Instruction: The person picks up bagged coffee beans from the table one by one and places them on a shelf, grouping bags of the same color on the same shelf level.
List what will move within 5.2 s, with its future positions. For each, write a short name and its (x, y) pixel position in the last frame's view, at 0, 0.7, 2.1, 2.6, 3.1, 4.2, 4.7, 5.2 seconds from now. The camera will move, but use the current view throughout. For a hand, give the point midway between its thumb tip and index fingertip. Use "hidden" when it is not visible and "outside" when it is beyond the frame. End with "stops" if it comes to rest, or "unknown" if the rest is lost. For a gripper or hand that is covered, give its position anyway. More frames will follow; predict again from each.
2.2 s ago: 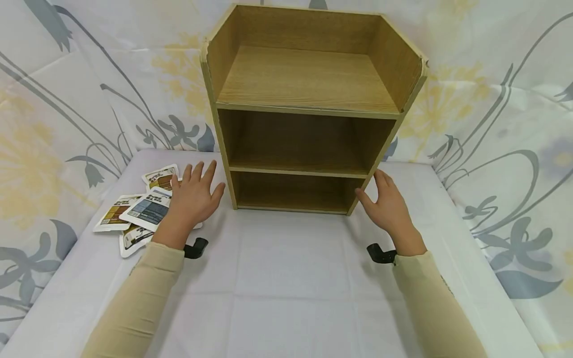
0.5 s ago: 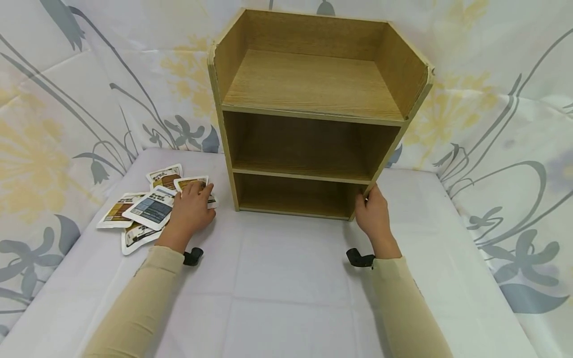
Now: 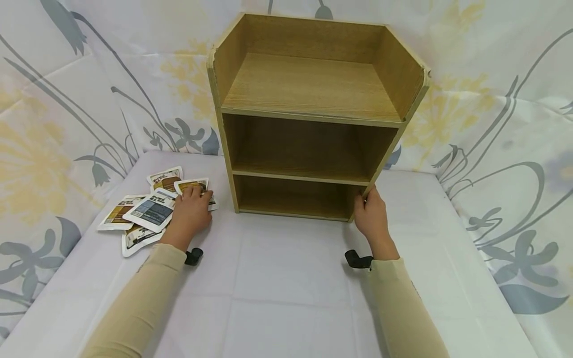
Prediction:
yellow-brown coffee bag: (192, 188) (199, 190) (203, 177) (201, 168) (198, 158) (194, 143) (195, 133) (209, 120)
left hand: (213, 201) (214, 197) (200, 173) (195, 163) (190, 152) (178, 135) (176, 124) (187, 111)

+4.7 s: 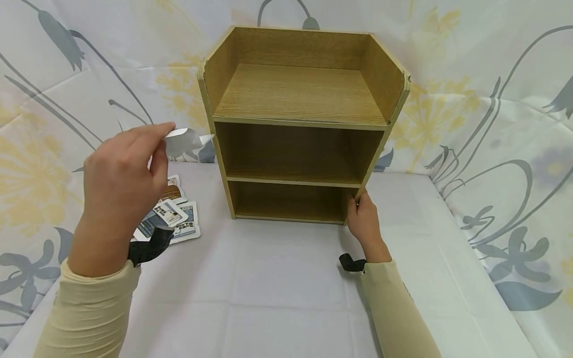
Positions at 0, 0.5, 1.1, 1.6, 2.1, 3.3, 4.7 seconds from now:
yellow-brown coffee bag: (184, 140) (195, 127) (218, 115) (235, 110) (248, 106) (259, 102) (267, 91)
left hand: (168, 132) (176, 120) (198, 108) (216, 104) (230, 103) (252, 104) (266, 100)

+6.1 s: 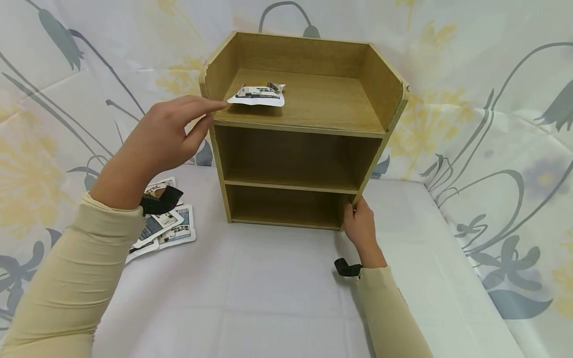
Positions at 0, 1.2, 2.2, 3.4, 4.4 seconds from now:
left hand: (222, 114) (180, 142) (149, 164) (131, 205) (131, 227)

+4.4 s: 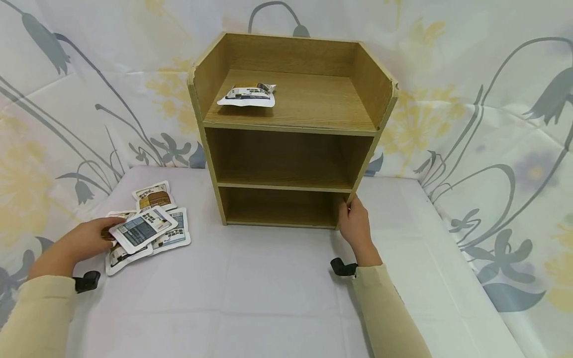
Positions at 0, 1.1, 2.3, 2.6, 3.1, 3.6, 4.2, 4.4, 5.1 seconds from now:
yellow-brown coffee bag: (113, 227) (111, 226) (117, 210) (126, 207) (140, 203) (152, 201) (173, 195) (184, 194) (215, 192)
left hand: (124, 232) (120, 229) (114, 206) (122, 202) (136, 196) (145, 193) (162, 188) (170, 186) (200, 174)

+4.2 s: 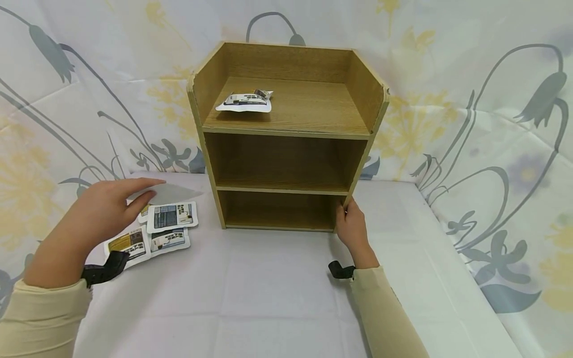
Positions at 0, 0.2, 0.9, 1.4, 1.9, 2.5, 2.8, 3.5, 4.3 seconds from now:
yellow-brown coffee bag: (172, 193) (180, 191) (206, 180) (229, 170) (245, 158) (263, 145) (271, 135) (292, 125) (308, 126)
left hand: (162, 191) (170, 189) (198, 177) (216, 166) (230, 155) (246, 139) (253, 130) (281, 120) (308, 132)

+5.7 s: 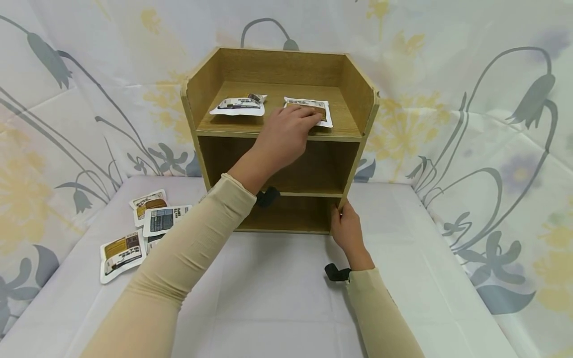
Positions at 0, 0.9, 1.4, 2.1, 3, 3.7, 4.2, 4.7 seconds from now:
left hand: (317, 122) (317, 120) (307, 123) (288, 138) (257, 154) (240, 166) (221, 173) (198, 180)

